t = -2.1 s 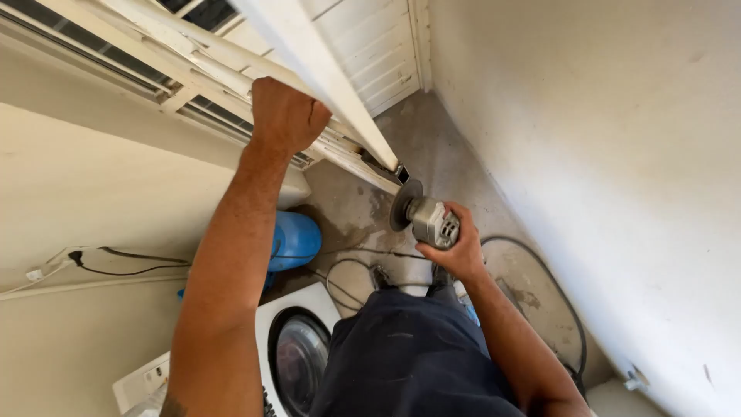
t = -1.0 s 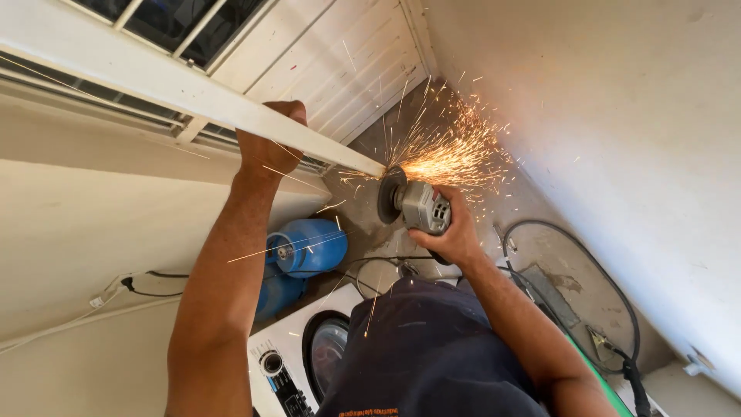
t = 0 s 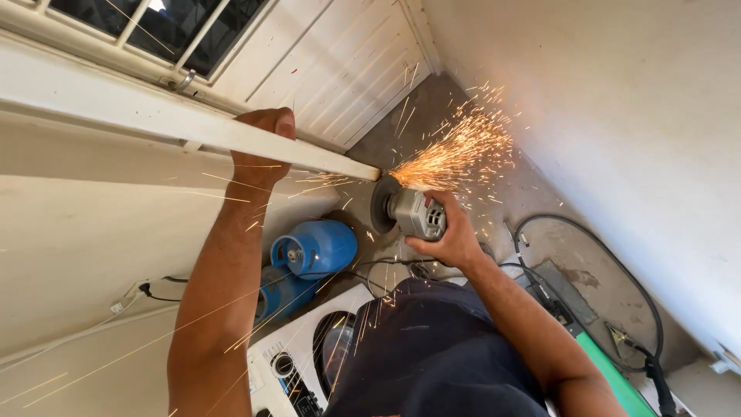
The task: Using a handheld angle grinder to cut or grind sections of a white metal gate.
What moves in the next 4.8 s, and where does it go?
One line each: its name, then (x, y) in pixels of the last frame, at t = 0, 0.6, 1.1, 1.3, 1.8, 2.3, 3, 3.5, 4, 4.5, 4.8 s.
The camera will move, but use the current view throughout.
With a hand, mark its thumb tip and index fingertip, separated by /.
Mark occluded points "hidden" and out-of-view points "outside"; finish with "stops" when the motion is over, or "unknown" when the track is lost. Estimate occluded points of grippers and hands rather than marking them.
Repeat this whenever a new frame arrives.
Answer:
angle grinder: (411, 212) (415, 205) (414, 215) (414, 214) (415, 216) (409, 215) (415, 224) (410, 216) (416, 214) (411, 227) (446, 227)
white metal gate: (284, 151) (278, 146) (290, 150) (292, 153) (293, 157) (293, 165) (293, 164) (291, 170) (294, 165) (297, 156) (296, 156)
left hand: (288, 117)/(280, 141) (287, 117)/(286, 138) (289, 115)/(280, 143) (287, 121)/(280, 143) (286, 123)/(277, 148) (287, 130)/(279, 152) (284, 128)/(277, 153) (287, 135)/(277, 152) (282, 133)/(273, 147) (285, 120)/(279, 148) (280, 130)/(285, 147)
right hand: (409, 244)/(428, 196) (411, 241)/(435, 191) (409, 246)/(430, 202) (407, 245)/(431, 201) (409, 249)/(430, 204) (406, 251)/(426, 203) (411, 258)/(429, 210) (408, 250)/(426, 205) (412, 249)/(430, 200) (411, 262)/(423, 209) (435, 253)/(461, 218)

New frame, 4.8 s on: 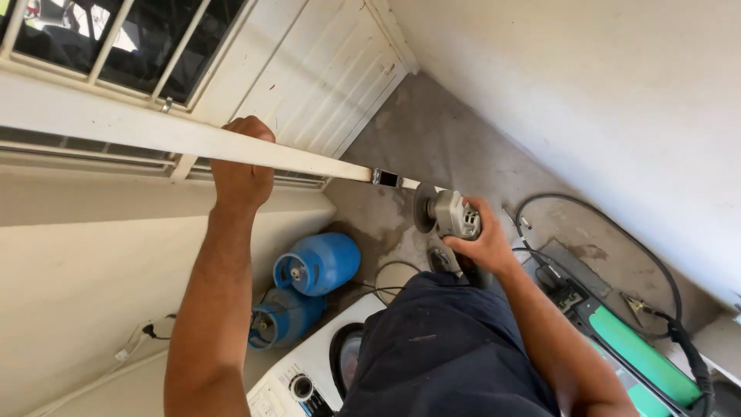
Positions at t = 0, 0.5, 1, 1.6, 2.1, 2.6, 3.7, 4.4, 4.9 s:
angle grinder: (449, 214) (441, 230) (426, 224) (421, 227) (428, 224) (421, 229) (415, 233) (415, 226) (415, 226)
white metal gate: (284, 159) (300, 177) (302, 199) (302, 201) (303, 197) (303, 199) (290, 198) stops
left hand: (263, 132)/(271, 151) (282, 157)/(277, 176) (269, 168)/(265, 196) (274, 173)/(265, 198) (270, 169)/(266, 199) (272, 169)/(267, 199) (281, 167)/(275, 197) stops
right hand: (442, 242)/(463, 202) (430, 253)/(456, 218) (421, 248)/(440, 213) (416, 252)/(434, 215) (424, 248)/(440, 215) (416, 254)/(433, 217) (416, 260)/(431, 212) (419, 253)/(428, 205) (421, 254)/(428, 204)

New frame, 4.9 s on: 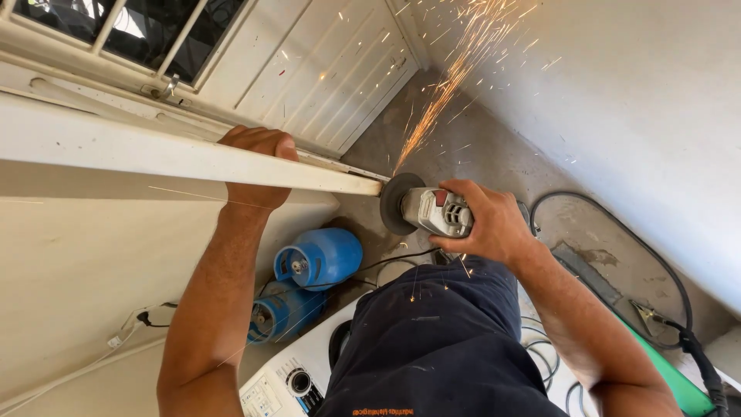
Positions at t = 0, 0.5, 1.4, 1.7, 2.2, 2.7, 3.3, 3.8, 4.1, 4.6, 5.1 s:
angle grinder: (430, 210) (439, 186) (426, 224) (425, 222) (436, 209) (427, 219) (424, 217) (432, 216) (424, 218) (433, 212) (441, 190)
right hand: (434, 240)/(445, 186) (443, 218)/(462, 166) (425, 253)/(439, 200) (427, 253)/(438, 199) (438, 242)/(455, 190) (429, 251)/(442, 199) (425, 250)/(438, 196) (430, 250)/(449, 197) (423, 254)/(440, 198) (434, 243)/(450, 191) (436, 222)/(458, 176)

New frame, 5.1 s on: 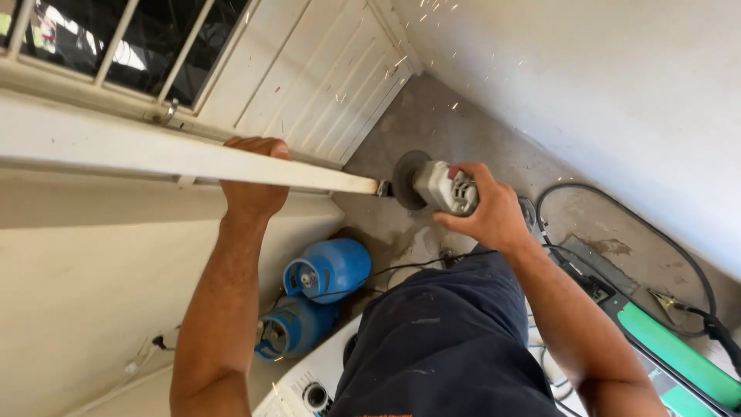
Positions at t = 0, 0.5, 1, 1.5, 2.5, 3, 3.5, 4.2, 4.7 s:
angle grinder: (439, 185) (445, 217) (438, 206) (467, 191) (470, 198) (461, 172) (449, 163) stops
white metal gate: (295, 174) (320, 170) (330, 161) (323, 127) (301, 97) (325, 111) stops
left hand: (280, 143)/(279, 173) (278, 138)/(271, 173) (287, 130)/(280, 168) (285, 99)/(275, 127) (298, 85)/(279, 94) (297, 83)/(272, 104) (290, 80)/(269, 111) (287, 80)/(268, 108) (294, 77)/(270, 106)
right hand: (436, 217)/(455, 170) (441, 242)/(459, 208) (436, 230)/(449, 200) (461, 205)/(475, 186) (463, 210)/(483, 194) (451, 191)/(470, 168) (441, 184)/(457, 159) (441, 182)/(457, 150) (442, 183)/(455, 149)

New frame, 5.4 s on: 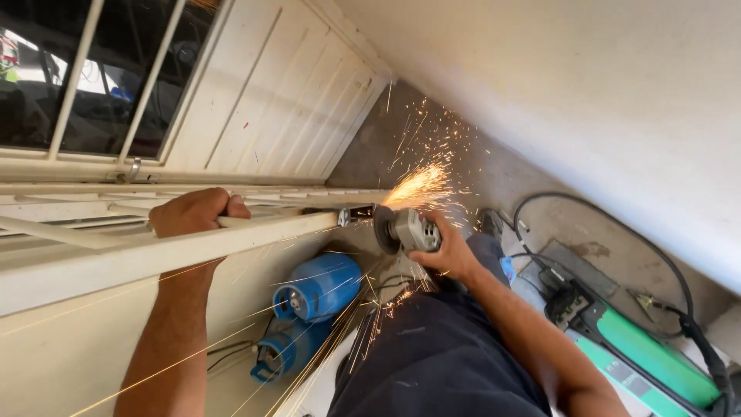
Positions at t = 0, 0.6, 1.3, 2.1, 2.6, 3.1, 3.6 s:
angle grinder: (410, 229) (411, 227) (415, 229) (412, 226) (412, 227) (419, 243) (407, 255)
white metal gate: (272, 215) (270, 218) (267, 215) (267, 217) (267, 215) (260, 229) (252, 238)
left hand: (239, 198)/(217, 229) (239, 199)/(217, 231) (235, 201)/(215, 236) (238, 204)/(218, 240) (232, 199)/(216, 236) (231, 219)/(219, 258) (231, 239)/(218, 273)
right hand: (408, 261)/(418, 220) (407, 255)/(416, 216) (409, 253)/(423, 217) (408, 252)/(423, 213) (408, 253)/(423, 214) (420, 267)/(428, 228) (410, 279)/(414, 237)

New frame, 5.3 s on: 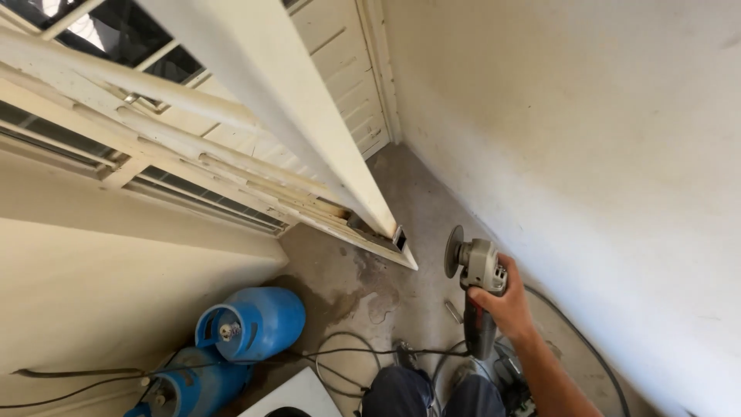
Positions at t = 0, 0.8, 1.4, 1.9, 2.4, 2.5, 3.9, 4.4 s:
angle grinder: (479, 269) (435, 302) (440, 281) (421, 287) (415, 290) (417, 287) (419, 292) (421, 295)
white metal gate: (284, 156) (338, 236) (322, 232) (313, 230) (316, 228) stops
right hand: (471, 291)/(488, 258) (430, 322)/(449, 288) (441, 305)/(453, 264) (422, 307)/(436, 273) (417, 307)/(431, 277) (418, 307)/(432, 275) (424, 313)/(432, 279) (426, 316)/(431, 279)

